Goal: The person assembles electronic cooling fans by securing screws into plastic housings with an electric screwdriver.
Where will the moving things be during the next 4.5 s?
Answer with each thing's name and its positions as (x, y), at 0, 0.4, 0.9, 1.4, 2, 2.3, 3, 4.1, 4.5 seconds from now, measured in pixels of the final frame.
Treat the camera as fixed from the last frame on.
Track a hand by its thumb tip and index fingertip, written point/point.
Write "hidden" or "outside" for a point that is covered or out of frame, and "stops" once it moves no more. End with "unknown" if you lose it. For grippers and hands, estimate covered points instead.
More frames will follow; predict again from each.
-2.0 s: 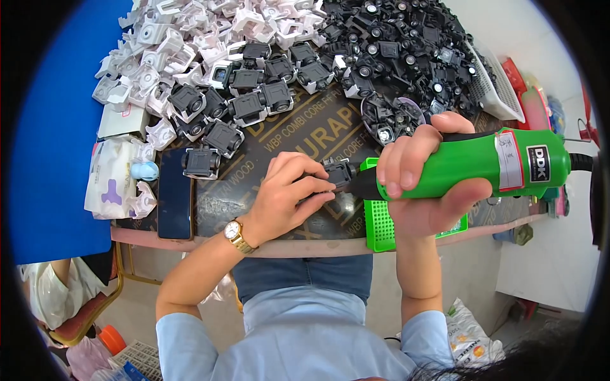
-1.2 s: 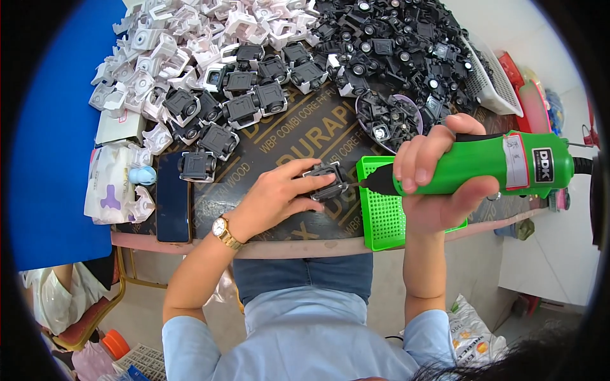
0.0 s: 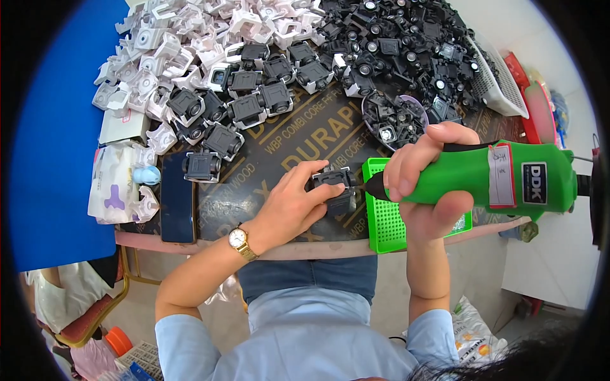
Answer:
green electric screwdriver: (472, 177) (462, 169) (450, 161) (448, 152) (469, 178) (444, 179) (436, 166) (429, 170) (405, 174)

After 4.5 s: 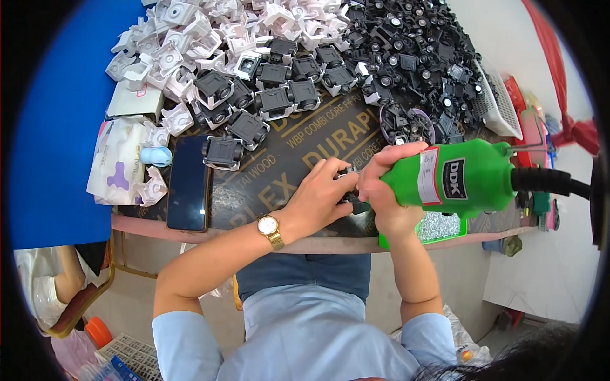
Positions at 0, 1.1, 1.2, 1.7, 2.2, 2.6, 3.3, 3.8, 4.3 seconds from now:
green electric screwdriver: (431, 177) (494, 175) (492, 173) (491, 178) (505, 186) (494, 186) (486, 181) (497, 202) (502, 209)
black and white plastic housing: (350, 189) (361, 192) (360, 190) (357, 192) (307, 217) (208, 287) hidden hidden hidden
black and white plastic housing: (223, 152) (223, 152) (223, 152) (223, 152) (223, 152) (223, 152) (223, 152) (222, 154) (243, 167)
left hand: (344, 205)/(355, 185) (348, 206)/(358, 198) (345, 205)/(356, 197) (340, 205)/(353, 199) (296, 194)/(293, 209) (195, 280)/(207, 266) (218, 285)/(210, 268) (213, 172)/(217, 140) (241, 185)/(238, 158)
right hand: (362, 178)/(381, 155) (517, 195)/(500, 141) (514, 200)/(498, 140) (508, 221)/(492, 147) (518, 210)/(500, 153) (492, 198)/(478, 155) (482, 190)/(472, 154) (507, 216)/(497, 166) (519, 234)/(507, 174)

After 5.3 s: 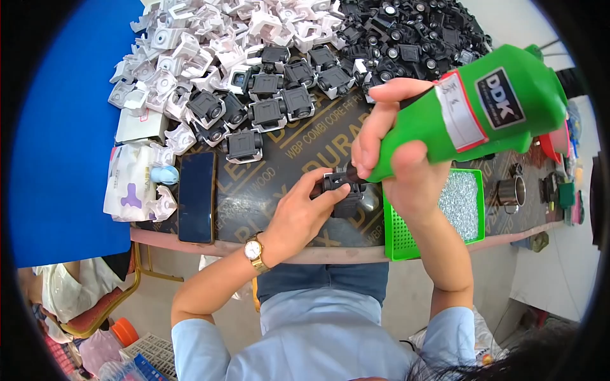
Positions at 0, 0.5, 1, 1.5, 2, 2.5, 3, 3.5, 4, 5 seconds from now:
green electric screwdriver: (450, 118) (421, 114) (457, 130) (427, 112) (444, 115) (439, 118) (375, 118) (432, 121) (504, 185) (487, 168)
black and white plastic housing: (343, 195) (344, 195) (344, 194) (345, 195) (343, 195) (344, 198) (349, 206) (359, 203) (347, 197) (349, 197)
left hand: (325, 207)/(346, 189) (326, 208)/(348, 191) (325, 209)/(347, 191) (326, 208)/(347, 188) (327, 207)/(340, 183) (326, 210)/(345, 188) (332, 211)/(358, 196) (337, 213)/(364, 196) (328, 212)/(351, 190) (336, 216)/(353, 191)
right hand: (413, 153)/(375, 81) (354, 161)/(343, 93) (392, 178)/(367, 92) (370, 149)/(355, 90) (402, 146)/(371, 82) (390, 156)/(365, 91) (305, 188)/(319, 138) (401, 140)/(384, 98) (492, 197)/(477, 145) (488, 201)/(439, 107)

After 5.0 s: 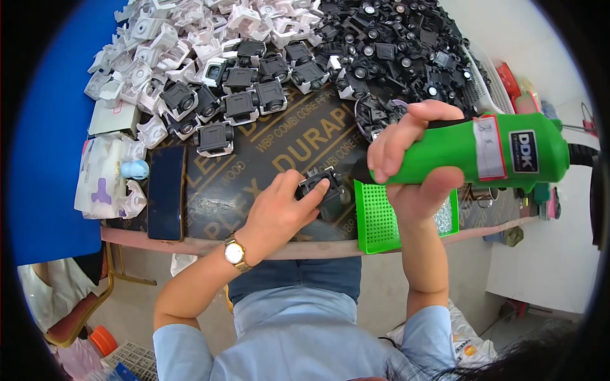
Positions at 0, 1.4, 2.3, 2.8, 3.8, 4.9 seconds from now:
green electric screwdriver: (464, 152) (439, 131) (450, 137) (410, 125) (480, 187) (464, 161)
right hand: (468, 183)/(415, 96) (402, 155)/(376, 96) (413, 165)/(386, 96) (345, 165)/(344, 117) (473, 205)/(455, 145) (467, 197)/(417, 107)

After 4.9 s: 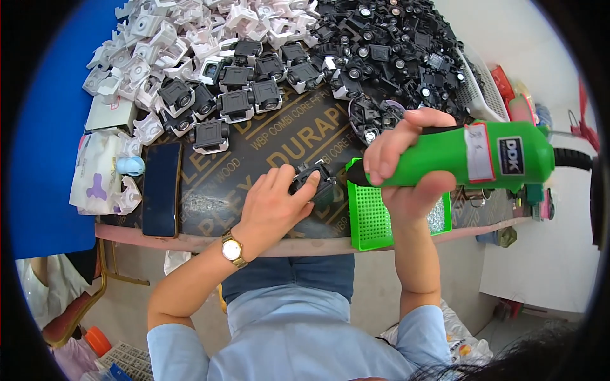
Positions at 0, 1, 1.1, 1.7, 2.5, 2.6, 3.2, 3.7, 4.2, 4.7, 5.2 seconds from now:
green electric screwdriver: (455, 155) (414, 122) (407, 120) (401, 124) (475, 179) (471, 180) (464, 178) (431, 164) (404, 143) (362, 142) (447, 203)
black and white plastic housing: (315, 186) (320, 186) (320, 186) (318, 187) (312, 186) (311, 186) (310, 183) (316, 184) (314, 186) (300, 185) (295, 205)
left hand: (302, 207)/(316, 178) (308, 208)/(315, 181) (309, 208)/(315, 181) (308, 207)/(316, 181) (300, 205)/(314, 179) (300, 206)/(314, 179) (298, 202)/(314, 175) (305, 204)/(317, 178) (308, 203)/(313, 181) (308, 197)/(311, 173) (280, 210)/(300, 196)
right hand: (457, 189)/(408, 104) (353, 165)/(338, 111) (349, 163)/(338, 112) (335, 140)/(347, 117) (464, 198)/(449, 152) (460, 200)/(446, 153) (450, 195)/(442, 151) (391, 214)/(364, 109) (331, 195)/(330, 120) (295, 161)/(325, 129) (411, 204)/(419, 177)

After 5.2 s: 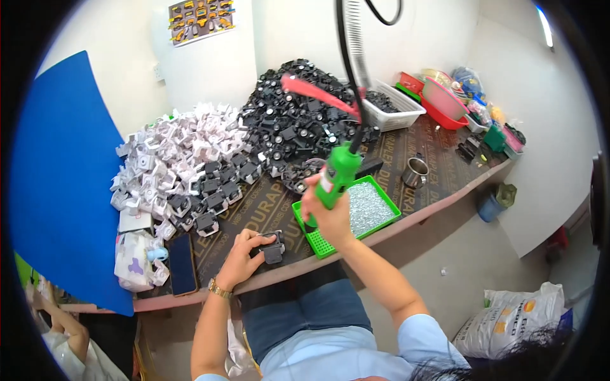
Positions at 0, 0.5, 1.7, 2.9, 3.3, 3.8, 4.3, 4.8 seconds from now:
green electric screwdriver: (332, 184) (371, 171) (355, 166) (352, 166) (351, 165) (345, 159) (289, 131) (263, 142)
black and white plastic housing: (271, 247) (242, 335) hidden hidden hidden hidden hidden hidden
black and white plastic housing: (207, 224) (207, 224) (207, 224) (259, 253) (261, 233) (261, 230) (266, 218) (274, 218)
left hand: (263, 253)/(271, 239) (227, 333)/(232, 327) (228, 338)/(216, 332) (262, 264)/(254, 244) (265, 244)/(258, 229) (264, 242)/(256, 223) (265, 232)/(268, 212) (270, 231)/(276, 212)
right hand: (304, 194)/(308, 181) (356, 179)/(348, 160) (343, 177)/(336, 162) (335, 180)/(332, 167) (335, 179)/(334, 166) (339, 168)/(329, 151) (265, 151)/(265, 137) (244, 159)/(243, 152)

